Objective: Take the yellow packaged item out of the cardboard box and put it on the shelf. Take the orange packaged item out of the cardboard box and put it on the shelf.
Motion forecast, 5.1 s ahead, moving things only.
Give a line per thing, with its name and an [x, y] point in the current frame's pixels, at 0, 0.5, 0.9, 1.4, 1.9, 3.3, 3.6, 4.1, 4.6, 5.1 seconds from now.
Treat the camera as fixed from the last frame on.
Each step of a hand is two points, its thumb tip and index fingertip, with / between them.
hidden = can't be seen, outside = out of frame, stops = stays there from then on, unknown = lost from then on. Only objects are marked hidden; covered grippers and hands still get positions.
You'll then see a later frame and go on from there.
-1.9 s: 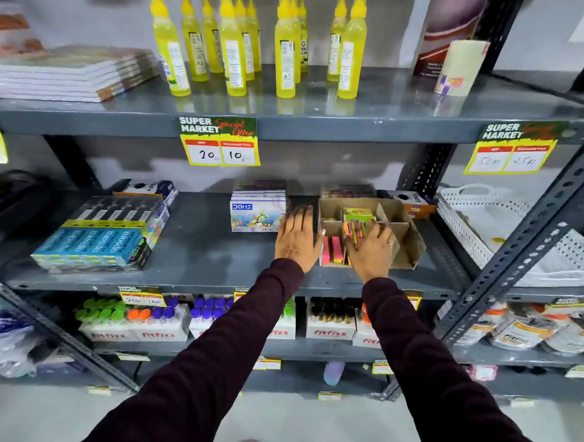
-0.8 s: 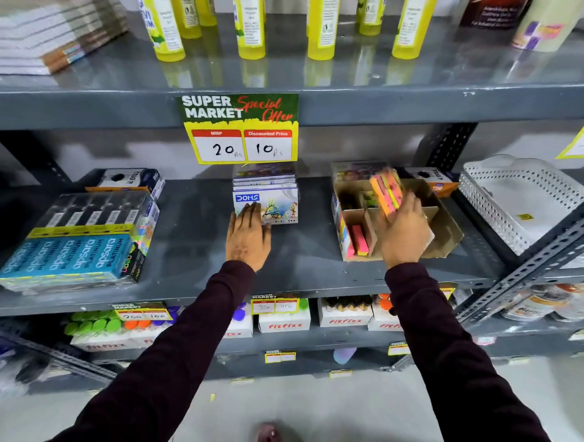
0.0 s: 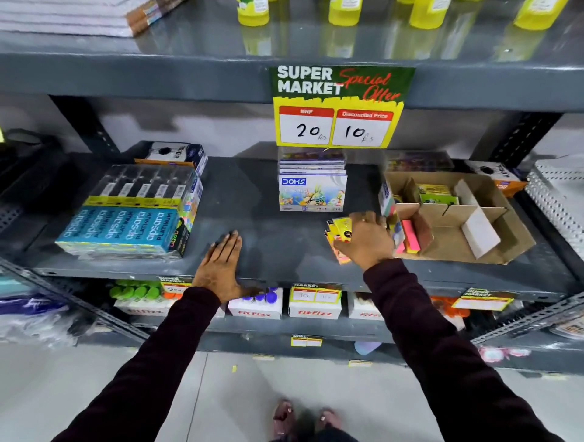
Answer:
stack of mixed-colour sticky note packs: [339, 238] [343, 239] [343, 239] [343, 239] [343, 239] [343, 239] [343, 239] [343, 239] [336, 234] [355, 238]
yellow sticky note pack: hidden [337, 213] [257, 232] [245, 214] [252, 220] stops
left hand: [259, 287]/[235, 237] [233, 286]/[223, 238] [235, 281]/[220, 236] [238, 288]/[222, 242] [240, 288]/[222, 242] [232, 274]/[220, 236] [237, 283]/[220, 238] [235, 288]/[220, 241] [228, 277]/[220, 237] [234, 285]/[220, 241]
right hand: [339, 241]/[359, 221] [342, 219]/[345, 206] [281, 254]/[256, 238] [261, 217]/[254, 202] [256, 235]/[251, 216] [281, 262]/[298, 231] [285, 245]/[293, 231] [290, 262]/[294, 252] [339, 229]/[352, 214] [316, 246]/[298, 226]

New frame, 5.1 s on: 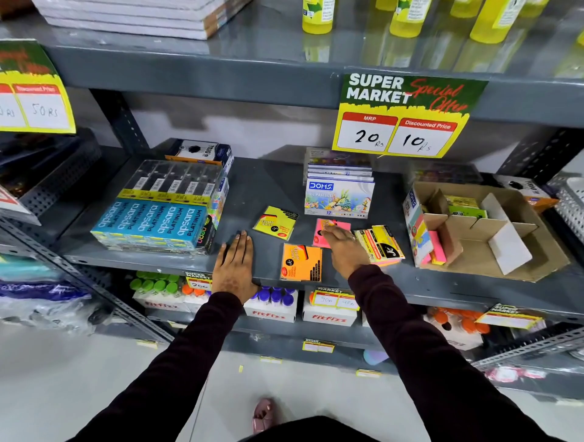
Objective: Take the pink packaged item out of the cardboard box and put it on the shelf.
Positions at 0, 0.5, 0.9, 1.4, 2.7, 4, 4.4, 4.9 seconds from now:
stack of mixed-colour sticky note packs: [381, 245] [367, 248] [365, 249] [365, 249] [363, 241] [373, 252] [368, 248] hidden
right hand: [340, 251]/[322, 230] [364, 250]/[388, 232] [361, 225]/[357, 213] [291, 227]/[273, 218] [375, 235]/[381, 228] [374, 255]/[391, 246] [371, 251]/[392, 239] [309, 279]/[292, 267]

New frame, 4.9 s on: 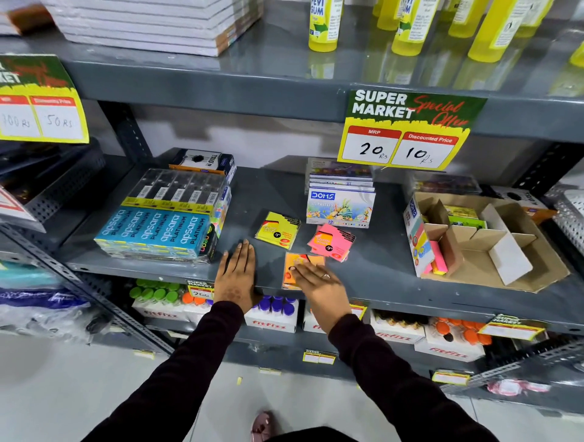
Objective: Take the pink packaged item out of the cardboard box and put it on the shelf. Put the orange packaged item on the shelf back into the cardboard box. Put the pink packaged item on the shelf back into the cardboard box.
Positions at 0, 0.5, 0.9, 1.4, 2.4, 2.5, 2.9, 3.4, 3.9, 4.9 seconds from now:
orange sticky note pack: [300, 271] [296, 270] [298, 273] [420, 226] [474, 266] [474, 266] [474, 266] [474, 266] [474, 266] hidden
pink sticky note pack: [331, 242] [331, 242] [331, 242] [331, 242] [331, 242] [331, 242] [328, 240] [332, 244] [492, 235] [473, 260]
left hand: [256, 296]/[247, 250] [251, 284]/[248, 248] [258, 302]/[247, 254] [253, 296]/[246, 252] [262, 302]/[246, 253] [260, 302]/[245, 253] [250, 291]/[246, 251] [254, 300]/[246, 255] [263, 301]/[246, 253] [255, 301]/[246, 254]
right hand: [312, 288]/[295, 276] [299, 288]/[299, 252] [304, 291]/[308, 250] [407, 240]/[447, 235] [425, 225]/[433, 225] [366, 231]/[378, 223] [331, 257]/[337, 221] [334, 264]/[350, 237] [465, 243]/[500, 264] [320, 228]/[331, 220]

